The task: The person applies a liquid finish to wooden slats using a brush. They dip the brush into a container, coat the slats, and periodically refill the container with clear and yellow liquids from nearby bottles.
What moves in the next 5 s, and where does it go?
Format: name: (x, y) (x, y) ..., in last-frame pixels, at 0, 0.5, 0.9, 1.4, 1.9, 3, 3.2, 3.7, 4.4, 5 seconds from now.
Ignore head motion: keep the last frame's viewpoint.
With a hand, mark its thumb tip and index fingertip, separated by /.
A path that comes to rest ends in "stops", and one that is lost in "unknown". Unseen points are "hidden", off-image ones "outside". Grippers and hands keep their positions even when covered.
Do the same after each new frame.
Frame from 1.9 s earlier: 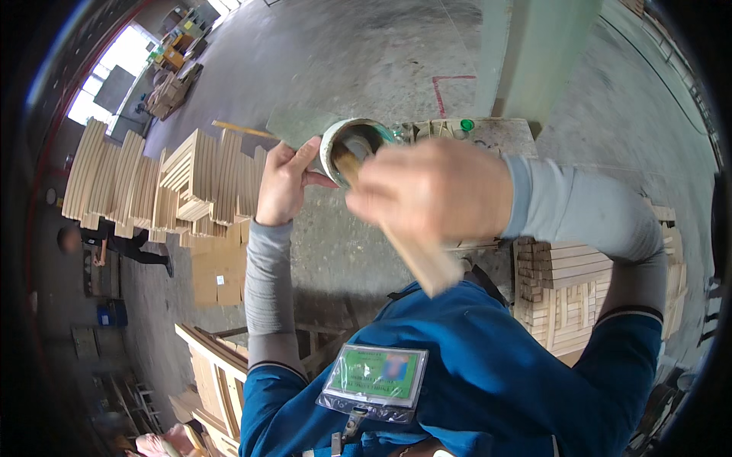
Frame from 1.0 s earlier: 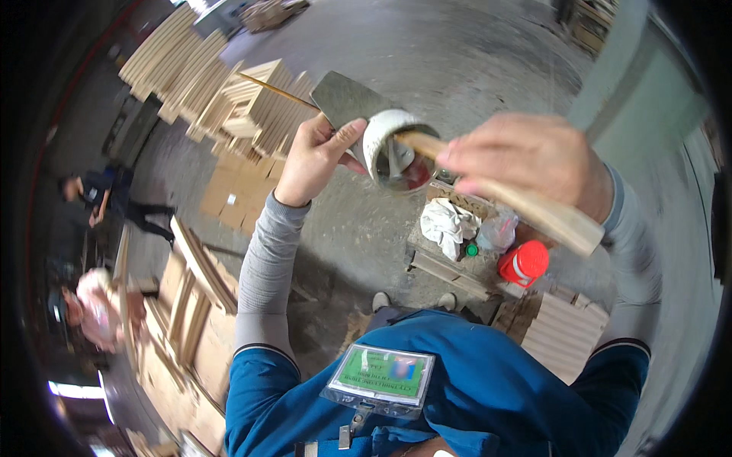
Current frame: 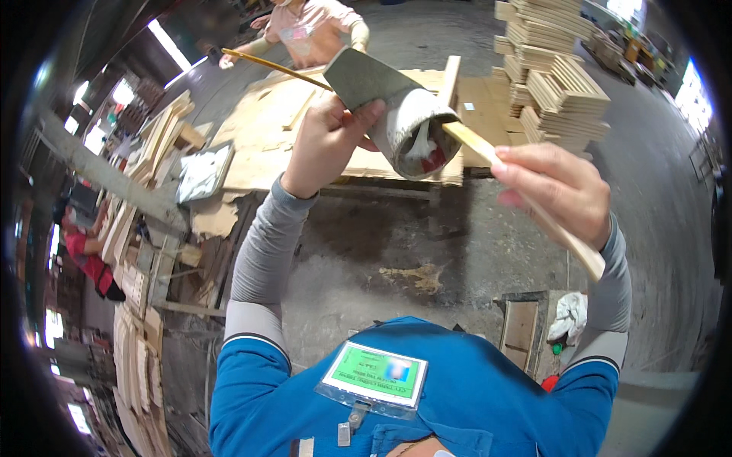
glue cup with flat green handle: (406, 123) (209, 155) (179, 177) (156, 236) (136, 304) (127, 400) (117, 397) (115, 399) (122, 443) (119, 438)
flat wooden stirring stick: (526, 192) (278, 140) (211, 135) (176, 190) (144, 259) (113, 345) (116, 369) hidden hidden hidden
thin applicator brush stick: (286, 71) (138, 175) (134, 226) (119, 284) (129, 348) (131, 421) hidden hidden hidden hidden
pair of curved slotted wooden slats: hidden hidden hidden hidden hidden (118, 355) (118, 355) (118, 355) (137, 347) (129, 352)
left hand: (378, 101)/(383, 99) (191, 156)/(194, 152) (164, 187)/(171, 186) (145, 243)/(150, 247) (130, 314)/(134, 314) (127, 408)/(128, 403) (116, 409)/(116, 402) (112, 409)/(112, 404) (121, 446)/(123, 447) (117, 440)/(118, 442)
right hand: (500, 195)/(491, 179) (273, 154)/(256, 144) (213, 150)/(201, 141) (182, 190)/(169, 193) (148, 262)/(141, 262) (110, 334)/(111, 341) (112, 361)/(115, 366) (120, 402)/(120, 403) (124, 300)/(134, 301) (118, 319)/(115, 309)

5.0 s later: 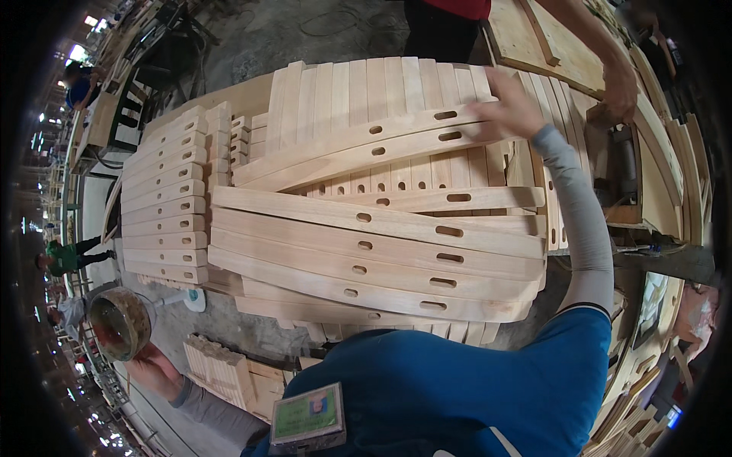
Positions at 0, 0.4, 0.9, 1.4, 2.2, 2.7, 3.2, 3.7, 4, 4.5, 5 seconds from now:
glue cup with flat green handle: (119, 323) (129, 335) (132, 342) (123, 330) (124, 320) (124, 324) (137, 300) (152, 294) (156, 313) (218, 265) (310, 315)
flat wooden stirring stick: hidden hidden hidden hidden hidden hidden hidden hidden hidden (152, 307) (219, 280)
thin applicator brush stick: hidden hidden hidden (134, 383) (129, 379) (126, 373) (124, 366) hidden hidden hidden (189, 279)
pair of curved slotted wooden slats: (366, 143) (384, 110) (391, 67) (381, 63) stops
three curved slotted wooden slats: (372, 244) (372, 244) (372, 244) (367, 226) (363, 152) (370, 162) (362, 159) stops
curved slotted wooden slat: (360, 294) (360, 294) (360, 294) (360, 294) (360, 294) (360, 294) (360, 294) (377, 176) (369, 110) stops
left hand: (119, 347)/(112, 330) (128, 360)/(121, 342) (133, 369)/(124, 351) (121, 357)/(118, 340) (121, 350)/(116, 334) (123, 352)/(118, 337) (127, 332)/(122, 314) (137, 320)/(137, 306) (145, 340)/(143, 327) (200, 290)/(186, 269) (254, 296)/(272, 276)
right hand: (474, 110)/(485, 79) (380, 126)/(372, 93) (361, 120)/(349, 58) (431, 260)/(428, 200) (449, 151)/(393, 102) (456, 174)/(420, 127) (367, 204)/(373, 173) (409, 189)/(392, 169) (396, 119)/(385, 98) (346, 190)/(332, 172) (323, 293)/(324, 249)

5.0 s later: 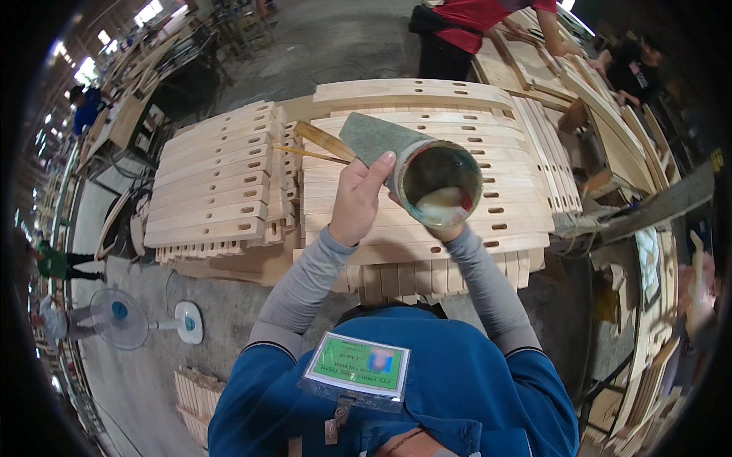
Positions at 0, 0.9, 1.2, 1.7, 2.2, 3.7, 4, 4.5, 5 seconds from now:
glue cup with flat green handle: (423, 174) (398, 197) (436, 184) (372, 150) (385, 135) (371, 99) (338, 106) (324, 115) (325, 114)
flat wooden stirring stick: (349, 154) (309, 156) (355, 154) (323, 174) (310, 152) (299, 111) (291, 123) (279, 131) (280, 132)
thin applicator brush stick: (315, 155) (347, 121) (393, 108) (528, 139) (503, 145) (450, 122) (448, 89) (435, 88) (440, 98)
left hand: (384, 158)/(396, 149) (378, 191)/(374, 184) (411, 180)/(404, 184) (347, 153)/(346, 144) (354, 145)/(351, 138) (353, 107)/(353, 108) (317, 114)/(317, 112) (301, 123)/(302, 122) (301, 122)/(301, 121)
right hand: (408, 200)/(413, 161) (335, 92)/(335, 109) (390, 76)/(384, 79) (541, 129)/(528, 125) (516, 152)/(523, 146) (476, 119)/(479, 122) (442, 80)/(447, 86) (424, 88)/(434, 92) (428, 94)/(436, 100)

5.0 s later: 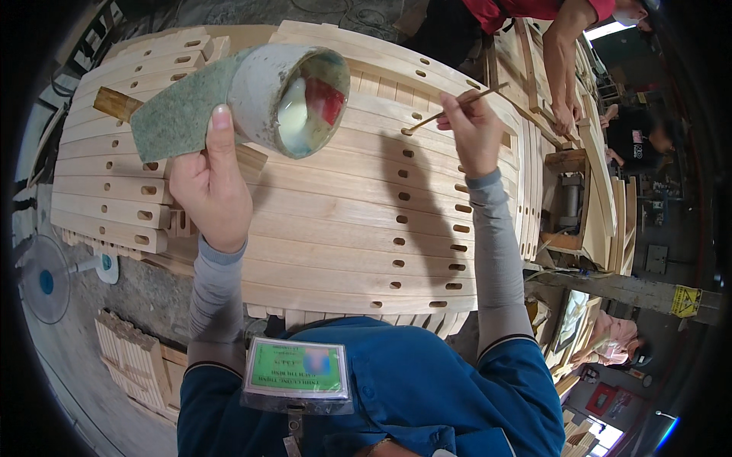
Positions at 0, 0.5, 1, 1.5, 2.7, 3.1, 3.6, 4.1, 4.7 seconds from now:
glue cup with flat green handle: (269, 101) (269, 102) (275, 102) (266, 110) (256, 134) (249, 134) (254, 134) (255, 136) (290, 151)
flat wooden stirring stick: (181, 131) (183, 132) (186, 132) (178, 144) (171, 189) (171, 186) (173, 184) (174, 186) (174, 194)
thin applicator brush stick: (455, 107) (445, 107) (464, 145) (435, 134) (478, 195) (440, 156) (459, 157) (435, 192) (510, 222)
left hand: (221, 117)/(224, 105) (222, 118)/(227, 105) (223, 117)/(227, 106) (214, 131)/(215, 113) (208, 166)/(210, 138) (197, 167)/(194, 142) (201, 166)/(199, 140) (201, 167)/(197, 142) (236, 177)/(242, 151)
right hand: (442, 96)/(447, 107) (431, 100)/(441, 110) (456, 133)/(457, 140) (421, 131)/(433, 138) (502, 203)/(499, 201) (421, 151)/(433, 160) (443, 151)/(454, 162) (426, 188)/(434, 184) (507, 218)/(508, 209)

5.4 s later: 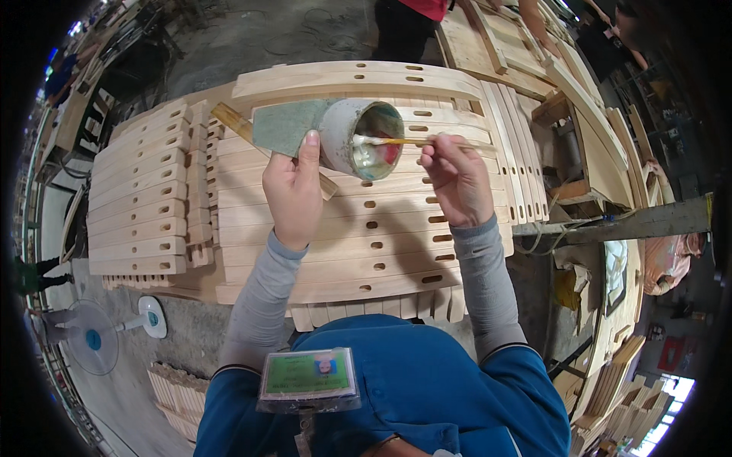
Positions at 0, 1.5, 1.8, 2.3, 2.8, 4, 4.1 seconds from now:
glue cup with flat green handle: (343, 135) (284, 113) (290, 113) (309, 123) (346, 122) (294, 118) (295, 118)
flat wooden stirring stick: (274, 151) (227, 133) (229, 134) (229, 144) (279, 138) (233, 141) (234, 140)
thin applicator brush stick: (426, 143) (456, 92) (461, 96) (441, 129) (434, 125) (440, 101) (448, 104)
left hand: (311, 135)/(318, 130) (252, 119)/(260, 114) (257, 118)/(264, 116) (276, 131)/(279, 122) (318, 125)/(319, 117) (259, 122)/(265, 117) (261, 122)/(266, 118)
right hand: (448, 138)/(443, 139) (439, 89)/(447, 91) (455, 92)/(459, 92) (424, 126)/(425, 120) (448, 115)/(444, 118) (422, 104)/(430, 105) (431, 106)/(438, 106)

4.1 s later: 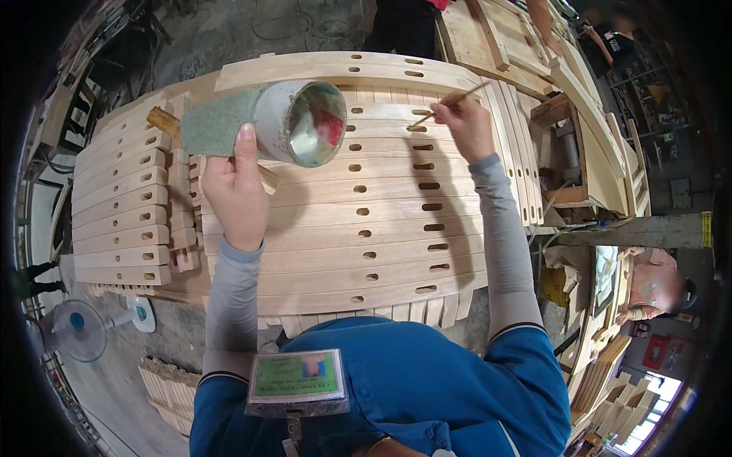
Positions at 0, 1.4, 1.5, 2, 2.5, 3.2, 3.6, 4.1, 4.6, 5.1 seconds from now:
glue cup with flat green handle: (282, 121) (300, 121) (291, 121) (280, 127) (286, 130) (327, 149) (327, 137) (277, 125) (284, 126) (314, 157)
flat wooden stirring stick: (213, 149) (239, 150) (234, 150) (227, 161) (219, 158) (245, 168) (263, 160) (229, 164) (231, 162) (225, 176)
thin applicator brush stick: (450, 104) (487, 135) (475, 130) (445, 125) (488, 137) (451, 167) (491, 151) (449, 148) (451, 144) (484, 196)
left hand: (243, 128)/(250, 120) (265, 125)/(273, 119) (256, 124)/(263, 118) (241, 132)/(250, 124) (250, 138)/(258, 130) (285, 158)/(292, 138) (289, 136)/(298, 128) (233, 132)/(243, 124) (235, 135)/(246, 127) (254, 175)/(255, 149)
right hand: (432, 105)/(439, 105) (478, 125)/(479, 133) (461, 123)/(464, 130) (427, 125)/(438, 127) (475, 140)/(475, 133) (470, 166)/(469, 165) (504, 143)/(501, 148) (431, 149)/(442, 149) (435, 147)/(442, 148) (480, 209)/(496, 195)

